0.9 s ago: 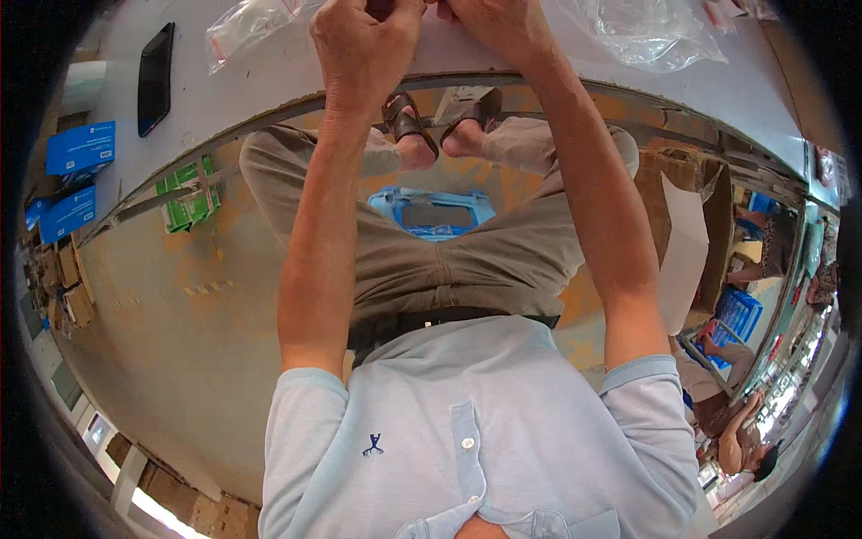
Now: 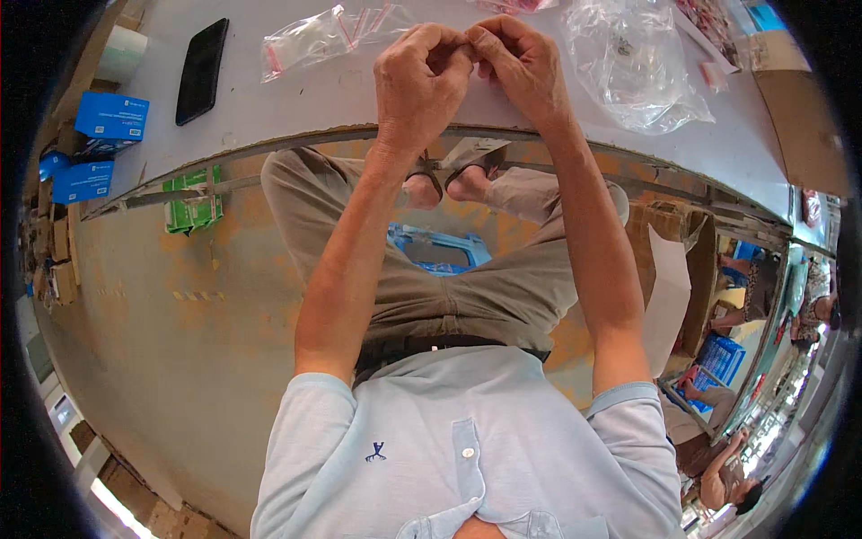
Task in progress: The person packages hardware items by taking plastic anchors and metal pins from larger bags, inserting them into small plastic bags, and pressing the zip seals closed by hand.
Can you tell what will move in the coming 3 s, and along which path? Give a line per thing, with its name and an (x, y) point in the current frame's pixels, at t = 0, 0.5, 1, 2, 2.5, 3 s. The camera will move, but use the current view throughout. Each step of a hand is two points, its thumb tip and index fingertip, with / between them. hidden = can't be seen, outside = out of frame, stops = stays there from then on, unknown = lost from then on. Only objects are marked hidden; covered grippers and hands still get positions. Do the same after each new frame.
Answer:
small clear zip bag with red seal: (471, 62) (469, 59) (487, 50) (368, 51) (368, 51) (410, 90)
left hand: (463, 44)/(462, 40) (464, 48)/(462, 45) (461, 49)/(461, 47) (383, 74)/(378, 37) (387, 74)/(382, 57) (418, 138)/(432, 113)
right hand: (471, 34)/(467, 37) (478, 40)/(466, 40) (477, 40)/(466, 39) (424, 34)/(427, 13) (476, 60)/(479, 54) (481, 66)/(484, 61)

